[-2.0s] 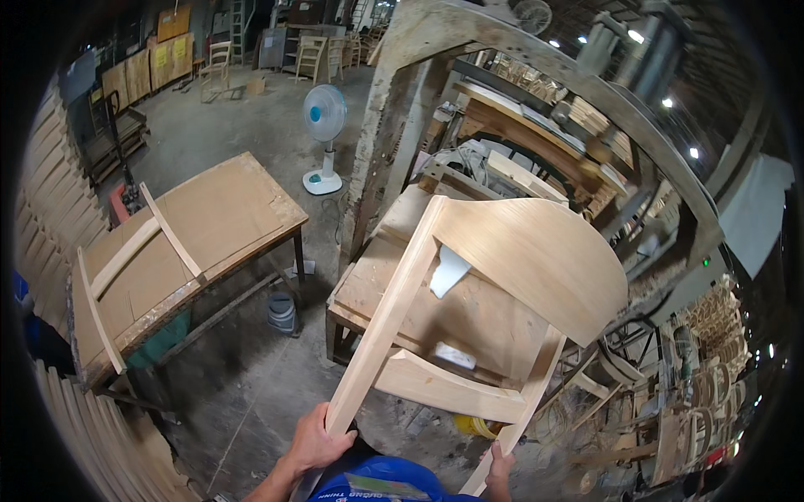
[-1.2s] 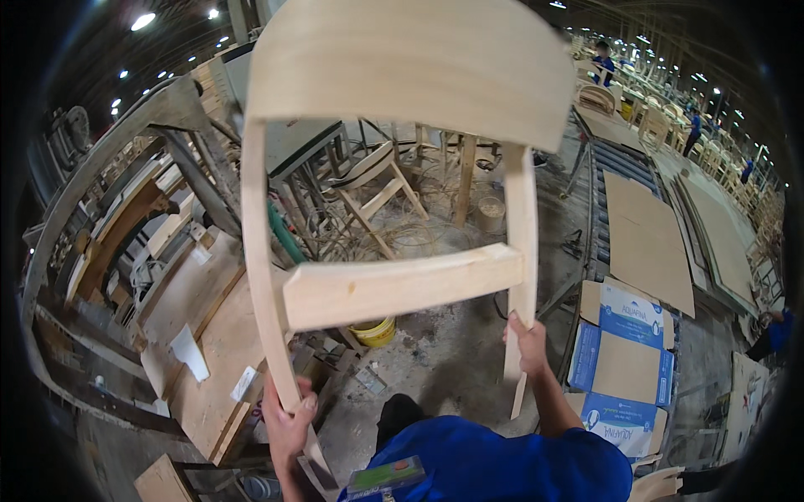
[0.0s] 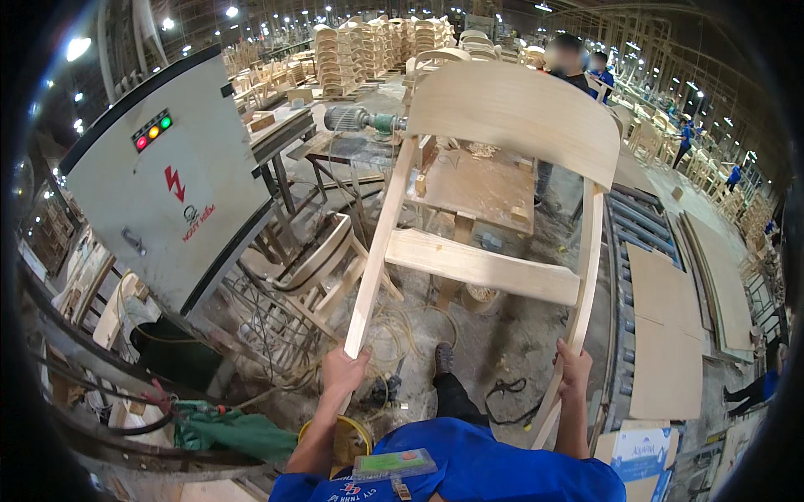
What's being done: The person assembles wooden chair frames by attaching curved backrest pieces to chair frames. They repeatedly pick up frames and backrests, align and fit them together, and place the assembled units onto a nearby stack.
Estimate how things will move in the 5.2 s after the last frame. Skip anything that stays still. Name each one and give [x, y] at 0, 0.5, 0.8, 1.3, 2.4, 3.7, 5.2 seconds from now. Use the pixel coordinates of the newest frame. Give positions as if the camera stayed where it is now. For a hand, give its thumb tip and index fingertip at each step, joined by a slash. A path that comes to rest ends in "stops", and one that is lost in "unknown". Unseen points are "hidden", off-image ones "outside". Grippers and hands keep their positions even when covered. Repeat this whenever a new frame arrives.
wooden chair frame with curved backrest: [484, 257] [484, 130] [481, 114] [477, 108] hidden hidden hidden
left hand: [368, 350]/[359, 345] [395, 224]/[386, 226] [404, 203]/[396, 206] [406, 200]/[399, 203] [401, 463]/[395, 467] outside unknown
right hand: [558, 339]/[561, 343] [522, 241]/[526, 245] [518, 221]/[521, 224] [514, 214]/[516, 216] [416, 342]/[410, 339] outside unknown

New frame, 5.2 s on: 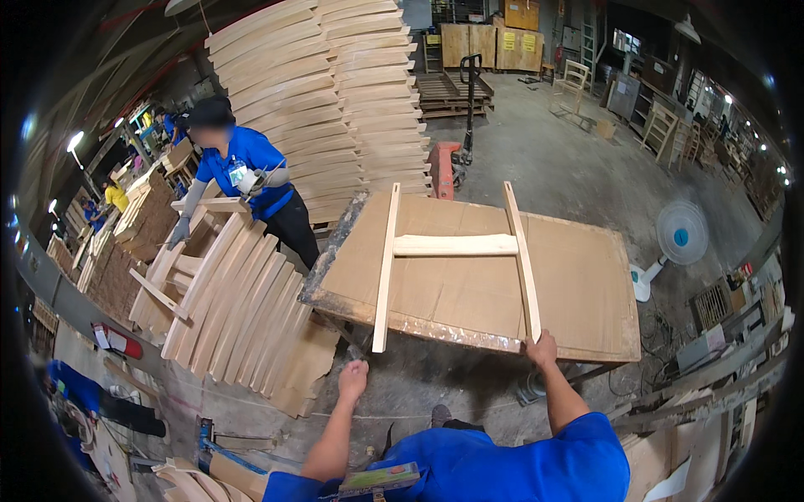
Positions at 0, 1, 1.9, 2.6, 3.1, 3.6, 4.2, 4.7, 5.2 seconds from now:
H-shaped wooden chair frame: [455, 246] [448, 300] [437, 343] [433, 372] [508, 435] outside outside outside hidden
left hand: [368, 357]/[365, 359] [376, 400]/[364, 402] [355, 404]/[349, 404] [349, 413]/[346, 416] [395, 422]/[390, 423] outside outside/[555, 499] outside/[605, 496] unknown
right hand: [526, 337]/[540, 332] [515, 396]/[527, 394] [497, 425]/[504, 426] [483, 463]/[499, 461] outside outside outside outside outside

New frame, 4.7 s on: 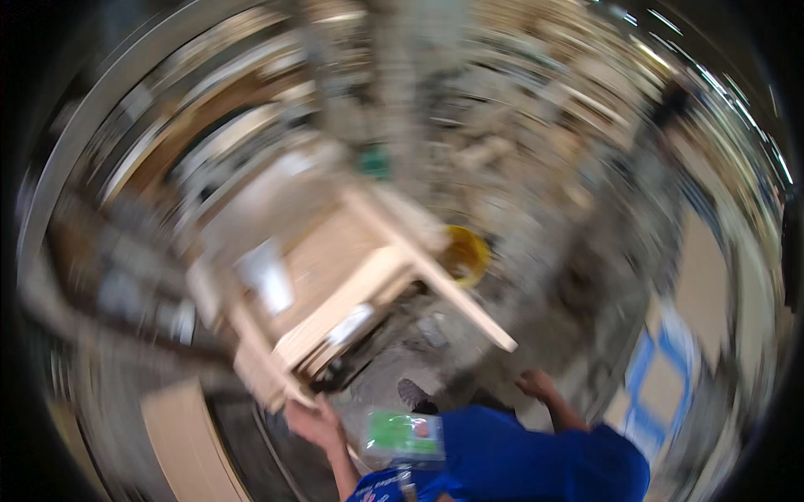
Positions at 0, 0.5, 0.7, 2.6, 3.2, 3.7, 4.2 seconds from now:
curved wooden backrest piece: hidden outside outside [364, 256] [318, 333] [312, 386] [310, 368]
left hand: [322, 399]/[289, 395] [486, 297]/[481, 283] [564, 323]/[566, 314] [361, 346]/[316, 340] [338, 426]/[288, 427] [335, 463]/[295, 479] [329, 453]/[313, 462]
right hand: [511, 382]/[520, 378] [581, 395]/[583, 392] [650, 437]/[651, 442] [542, 108]/[541, 124] [427, 197]/[414, 196] [378, 240]/[362, 236] [369, 228]/[348, 222]

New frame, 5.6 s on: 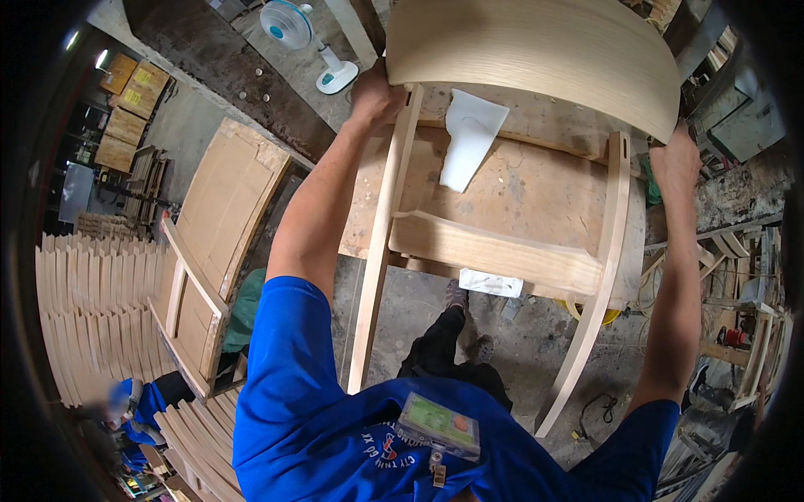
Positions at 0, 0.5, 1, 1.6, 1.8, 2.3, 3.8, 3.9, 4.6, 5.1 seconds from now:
curved wooden backrest piece: [538, 48] [533, 65] [530, 69] [532, 90] [528, 89] [531, 89] [529, 91] [530, 92] [526, 69] [510, 60]
left hand: [399, 72]/[391, 63] [403, 81]/[390, 74] [404, 82]/[394, 73] [404, 79]/[394, 69] [396, 83]/[390, 71] [398, 83]/[392, 72] [394, 92]/[385, 74] [394, 90]/[385, 73] [400, 79]/[394, 71] [401, 84]/[396, 75]
right hand: [663, 138]/[672, 128] [654, 150]/[660, 135] [643, 149]/[651, 139] [646, 144]/[651, 130] [624, 149]/[642, 138] [615, 149]/[638, 146] [617, 150]/[630, 150] [617, 150]/[631, 150] [631, 159]/[641, 145] [621, 63]/[636, 43]

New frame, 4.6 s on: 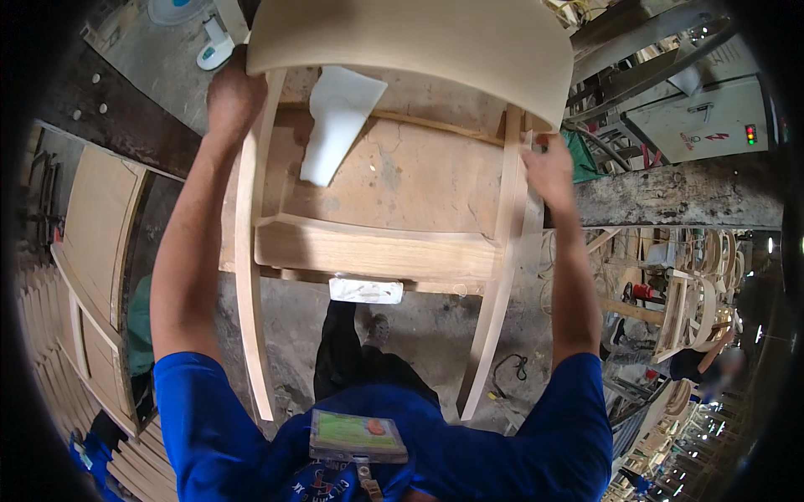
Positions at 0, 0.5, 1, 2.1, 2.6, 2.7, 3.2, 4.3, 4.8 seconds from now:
H-shaped wooden chair frame: [374, 252] [372, 247] [371, 248] [396, 125] [387, 99] [389, 89] [395, 84] stops
curved wooden backrest piece: [415, 38] [393, 26] [388, 21] outside outside outside outside outside outside
left hand: [257, 56]/[253, 46] [258, 62]/[255, 52] [261, 72]/[256, 57] [273, 330]/[286, 333] [234, 262]/[248, 270] [232, 243]/[246, 256] [241, 224]/[257, 245] stops
right hand: [532, 139]/[545, 125] [540, 39]/[564, 20] [547, 45]/[581, 28] [531, 288]/[507, 297] [505, 269]/[482, 278] [504, 258]/[481, 267] [512, 236]/[489, 246] stops

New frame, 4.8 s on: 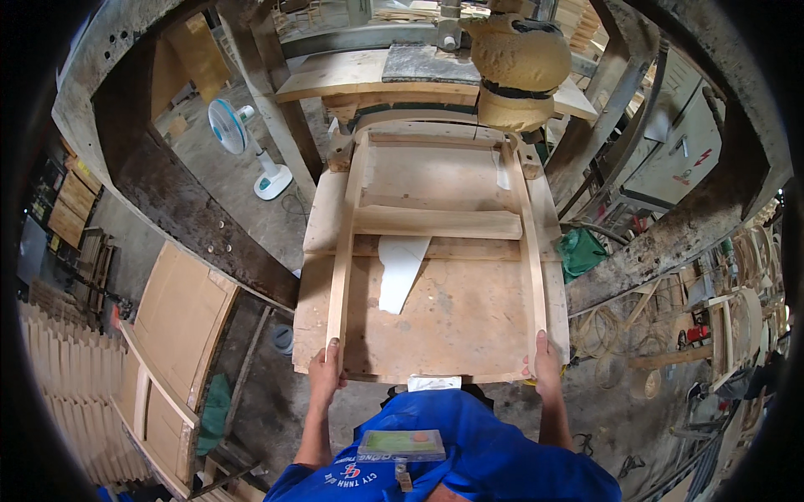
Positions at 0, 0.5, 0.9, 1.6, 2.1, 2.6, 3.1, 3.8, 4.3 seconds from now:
curved wooden backrest piece: [431, 117] [432, 120] [428, 118] [432, 120] [432, 120] [442, 126] [453, 124] [458, 123] [450, 124]
left hand: [333, 341]/[343, 356] [334, 343]/[342, 359] [334, 342]/[343, 357] [334, 342]/[341, 361] [335, 343]/[343, 359] [324, 328]/[347, 345] [315, 315]/[342, 341] [311, 316]/[338, 343] [318, 315]/[345, 342]

